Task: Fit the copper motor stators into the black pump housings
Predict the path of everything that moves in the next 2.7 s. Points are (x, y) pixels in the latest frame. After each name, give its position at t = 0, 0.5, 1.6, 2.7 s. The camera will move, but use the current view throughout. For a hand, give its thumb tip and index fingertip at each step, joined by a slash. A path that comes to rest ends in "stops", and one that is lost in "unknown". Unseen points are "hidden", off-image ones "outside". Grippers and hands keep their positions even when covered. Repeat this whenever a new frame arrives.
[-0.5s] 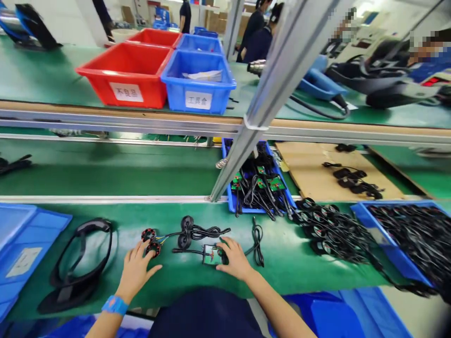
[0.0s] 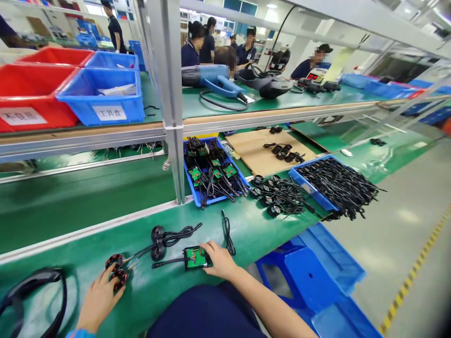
black control box with green circuit board and cable: (197, 257) (207, 248) (211, 222) (225, 224)
left hand: (121, 285)/(119, 282) (160, 283)/(152, 275) (205, 216)/(203, 220) (208, 221)/(203, 219)
right hand: (206, 272)/(200, 246) (216, 266)/(214, 236) (232, 223)/(225, 232) (271, 193)/(263, 217)

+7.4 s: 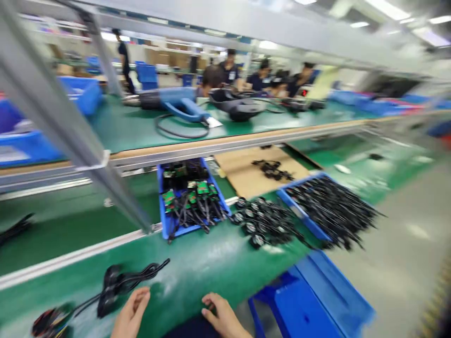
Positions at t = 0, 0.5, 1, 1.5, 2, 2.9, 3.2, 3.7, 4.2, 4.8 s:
bunch of round black pump housings with cables: (243, 207) (243, 207) (243, 207) (243, 207) (243, 207) (246, 209) (246, 209) (246, 209) (250, 206) (248, 186)
bunch of round black pump housings with cables: (256, 205) (256, 205) (256, 205) (256, 205) (256, 205) (261, 208) (260, 208) (261, 209) (266, 207) (258, 182)
right hand: (206, 313)/(202, 305) outside unknown

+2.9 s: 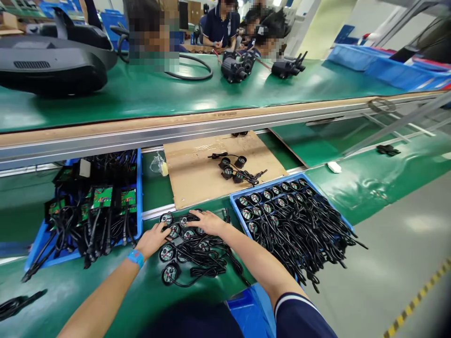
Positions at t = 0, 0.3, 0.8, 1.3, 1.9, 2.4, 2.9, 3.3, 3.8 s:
bunch of round black pump housings with cables: (170, 225) (169, 226) (170, 226) (171, 225) (180, 194) (181, 185) (181, 177) (182, 171) hidden
bunch of round black pump housings with cables: (192, 224) (191, 225) (193, 224) (197, 224) (198, 188) (200, 181) (202, 173) (203, 168) hidden
round black pump housing with cable: (167, 253) (167, 253) (167, 253) (167, 253) (167, 253) (167, 253) (167, 253) (177, 229) (181, 183)
left hand: (165, 238)/(169, 234) (165, 239)/(168, 235) (166, 240)/(170, 234) (164, 238)/(170, 233) (175, 203)/(178, 201) unknown
right hand: (201, 226)/(187, 225) (199, 225)/(187, 225) (197, 226)/(193, 226) (200, 221)/(196, 223) (203, 186)/(198, 187) unknown

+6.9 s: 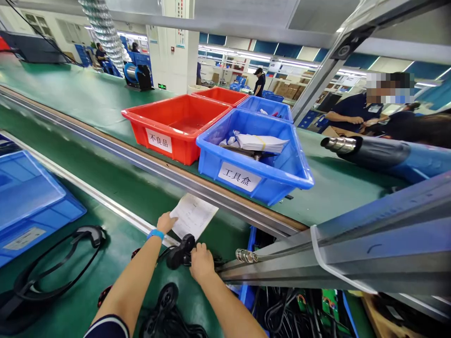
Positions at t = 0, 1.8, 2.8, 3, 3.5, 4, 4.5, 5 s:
pair of copper stators with black cable: (181, 252) hidden outside stops
white paper sheet: (192, 217) hidden outside stops
right hand: (193, 263)/(195, 252) outside outside outside outside outside outside outside

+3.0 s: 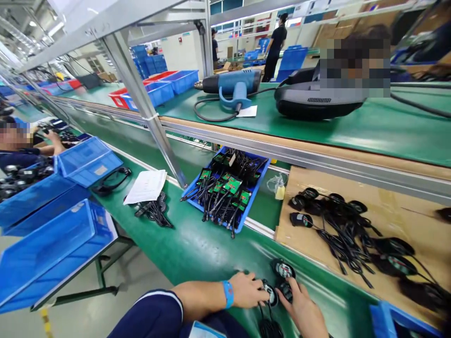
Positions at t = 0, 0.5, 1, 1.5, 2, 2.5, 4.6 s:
round black pump housing with cable: (268, 295) (291, 258) (308, 228) (294, 230) (293, 229) (293, 216) (293, 216)
pair of round black pump housings with cables: (285, 279) (319, 257) (320, 227) (305, 223) (314, 230) (316, 233) hidden
left hand: (264, 304)/(262, 297) (285, 265)/(286, 262) (304, 235)/(305, 231) (289, 237)/(298, 221) (287, 235)/(295, 218) (292, 237)/(293, 218) (141, 215)/(140, 214)
right hand: (279, 288)/(285, 281) (313, 267)/(323, 263) (321, 239)/(329, 229) (308, 210)/(316, 210) (306, 225)/(335, 220) (334, 270)/(364, 258) (173, 249)/(177, 235)

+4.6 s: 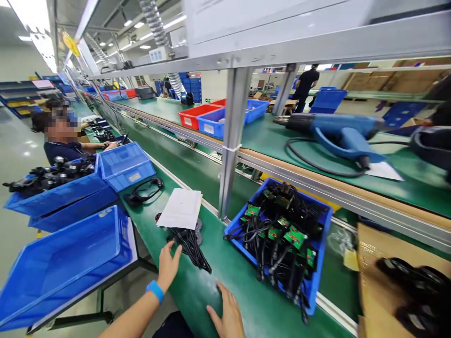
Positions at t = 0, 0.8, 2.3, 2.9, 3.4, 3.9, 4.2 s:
pair of copper stators with black cable: (183, 239) (180, 234) (192, 262) (193, 262) (204, 282) (205, 283) (205, 288)
pair of copper stators with black cable: (195, 232) (192, 227) (222, 272) (222, 268) (225, 270) (226, 271) (222, 277)
white paper sheet: (180, 208) hidden (174, 200) (176, 200) (183, 204) stops
right hand: (212, 305)/(216, 283) (191, 260)/(197, 248) (237, 321)/(238, 302) (205, 306)/(208, 286) (228, 324)/(229, 314) (227, 318)/(234, 302) (234, 337)/(237, 318)

